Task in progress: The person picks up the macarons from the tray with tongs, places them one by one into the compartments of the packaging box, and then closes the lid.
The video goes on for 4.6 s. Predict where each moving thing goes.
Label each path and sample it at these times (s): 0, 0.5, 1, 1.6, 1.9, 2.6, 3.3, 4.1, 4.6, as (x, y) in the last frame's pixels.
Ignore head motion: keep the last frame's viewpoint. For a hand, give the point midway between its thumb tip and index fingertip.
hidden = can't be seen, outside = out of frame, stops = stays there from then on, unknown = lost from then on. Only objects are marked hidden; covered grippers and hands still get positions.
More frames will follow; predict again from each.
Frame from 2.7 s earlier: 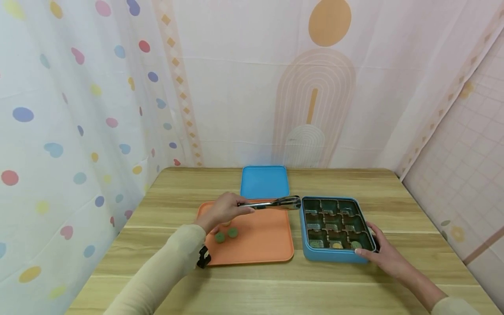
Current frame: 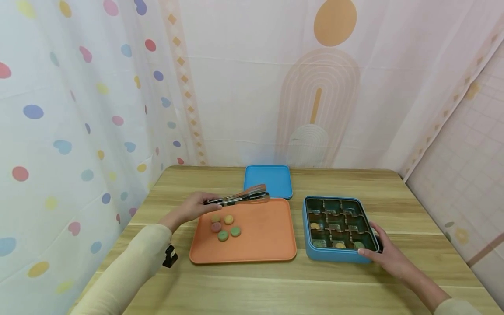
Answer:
metal tongs: (236, 198) (217, 204) (203, 217) (190, 231) (191, 236) (191, 235) (195, 231) (216, 217) (234, 208)
green macaron: (223, 235) (223, 235) (223, 235) (223, 235) (223, 235) (220, 232) (222, 225) (241, 214) (258, 206)
left hand: (213, 202) (193, 210) (179, 222) (166, 236) (167, 241) (167, 241) (171, 236) (191, 223) (208, 214)

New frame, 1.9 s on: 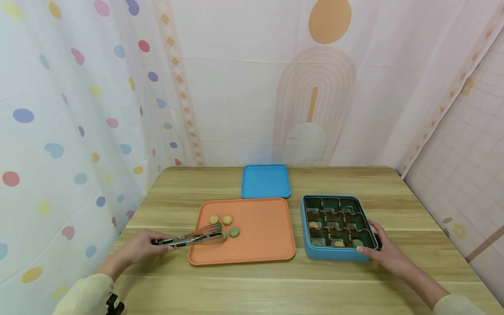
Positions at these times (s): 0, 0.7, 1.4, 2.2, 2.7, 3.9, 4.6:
metal tongs: (190, 238) (190, 237) (193, 232) (214, 218) (232, 208) (270, 203) (294, 199)
green macaron: (221, 236) (219, 233) (220, 226) (240, 214) (256, 206) (294, 202) (318, 200)
left hand: (165, 243) (165, 243) (169, 238) (190, 224) (207, 215) (242, 208) (266, 205)

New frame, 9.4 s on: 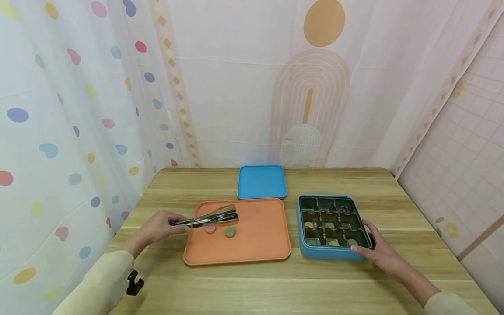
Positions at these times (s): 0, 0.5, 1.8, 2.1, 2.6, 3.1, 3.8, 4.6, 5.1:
metal tongs: (205, 220) (200, 226) (201, 231) (201, 230) (204, 228) (212, 223) (228, 214) (248, 205) (265, 202)
green macaron: (230, 232) (230, 232) (229, 230) (228, 228) (230, 224) (237, 219) (252, 212) (272, 204) (289, 201)
left hand: (180, 226) (176, 233) (175, 237) (177, 237) (180, 235) (186, 231) (202, 222) (222, 212) (238, 209)

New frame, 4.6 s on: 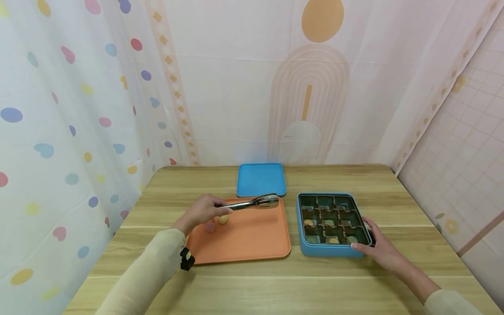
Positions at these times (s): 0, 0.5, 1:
metal tongs: (247, 204) (264, 200) (283, 198)
green macaron: (272, 202) (289, 199) (308, 199)
left hand: (221, 210) (237, 207) (254, 206)

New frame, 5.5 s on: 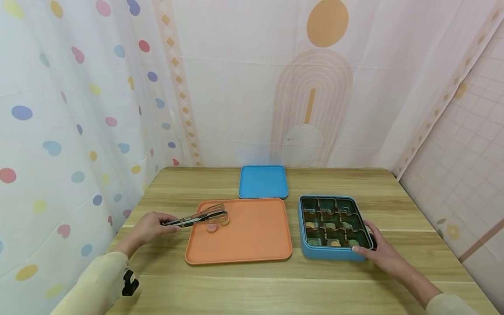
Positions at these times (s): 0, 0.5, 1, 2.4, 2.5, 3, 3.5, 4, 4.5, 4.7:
metal tongs: (194, 219) (198, 221) (200, 222) (230, 208) (234, 206) (249, 199) (267, 195) (283, 196) (287, 198) (287, 199)
yellow macaron: (224, 220) (224, 220) (226, 216) (254, 204) (258, 202) (273, 196) (291, 194) (306, 195) (310, 198) (310, 198)
left hand: (171, 225) (174, 228) (176, 230) (205, 215) (208, 214) (222, 208) (239, 203) (255, 203) (257, 205) (259, 205)

